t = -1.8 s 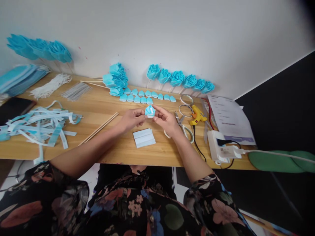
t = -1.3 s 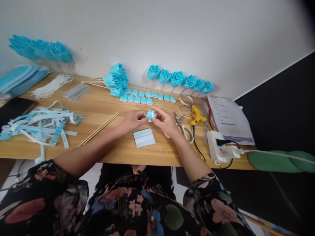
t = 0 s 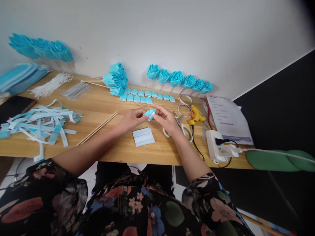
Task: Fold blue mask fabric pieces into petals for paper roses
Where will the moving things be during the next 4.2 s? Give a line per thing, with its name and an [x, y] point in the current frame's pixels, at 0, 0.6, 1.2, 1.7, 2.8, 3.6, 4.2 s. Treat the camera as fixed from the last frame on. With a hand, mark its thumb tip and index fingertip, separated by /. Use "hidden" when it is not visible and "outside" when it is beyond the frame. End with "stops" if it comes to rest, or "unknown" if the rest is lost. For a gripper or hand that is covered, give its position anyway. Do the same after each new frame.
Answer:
right hand: [152, 116]/[149, 105] [151, 117]/[148, 106] [150, 117]/[148, 107] [151, 118]/[148, 108] [150, 120]/[146, 112] [150, 120]/[146, 109] [152, 117]/[149, 108]

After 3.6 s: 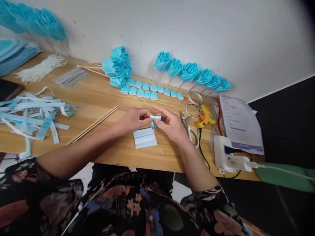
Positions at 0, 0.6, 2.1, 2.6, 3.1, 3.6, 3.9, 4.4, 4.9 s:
left hand: [154, 119]/[148, 123] [154, 119]/[150, 121] [154, 119]/[150, 121] [150, 115]/[153, 118] [154, 121]/[149, 124] [154, 119]/[148, 121] [154, 120]/[148, 123] [152, 119]/[149, 120] [151, 116]/[149, 118]

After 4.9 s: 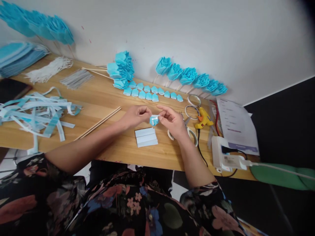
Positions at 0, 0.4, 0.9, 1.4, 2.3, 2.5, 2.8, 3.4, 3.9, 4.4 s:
folded blue mask fabric petal: [154, 120] [154, 122] [154, 123] [153, 122] [154, 121] [153, 120] [154, 120] [155, 114] [154, 111] [155, 110]

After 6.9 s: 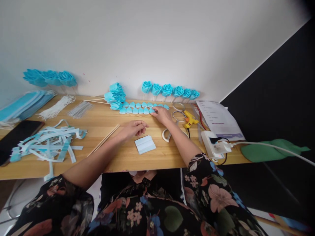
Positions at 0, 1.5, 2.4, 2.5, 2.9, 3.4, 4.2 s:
left hand: [146, 126]/[147, 129] [143, 124]/[145, 127] [123, 120]/[121, 121] [124, 118]/[122, 119] [124, 115]/[128, 111] [128, 106]/[133, 94] [147, 106]/[152, 99]
right hand: [151, 113]/[152, 109] [158, 112]/[152, 108] [166, 105]/[164, 102] [166, 105]/[164, 102] [167, 105]/[165, 102] [168, 105]/[166, 102] [170, 104]/[167, 103]

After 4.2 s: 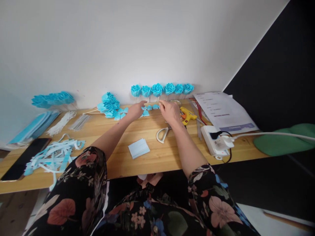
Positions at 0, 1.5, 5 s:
pale blue rectangular mask fabric piece: [139, 148] [139, 148] [138, 126]
left hand: [140, 110]/[145, 102] [150, 107]/[156, 104] unknown
right hand: [160, 104]/[159, 103] [167, 107]/[164, 105] [143, 123]/[141, 122]

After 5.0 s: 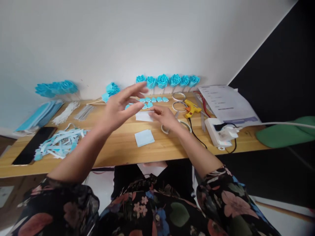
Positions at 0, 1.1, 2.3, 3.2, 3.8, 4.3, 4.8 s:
pale blue rectangular mask fabric piece: [145, 116] [142, 113] [145, 112] [148, 109] [144, 110] stops
right hand: [150, 114]/[147, 113] [149, 114]/[147, 114] [150, 110]/[149, 106] [146, 115]/[147, 108] [152, 115]/[142, 107] [147, 116]/[145, 116] [148, 114]/[149, 114]

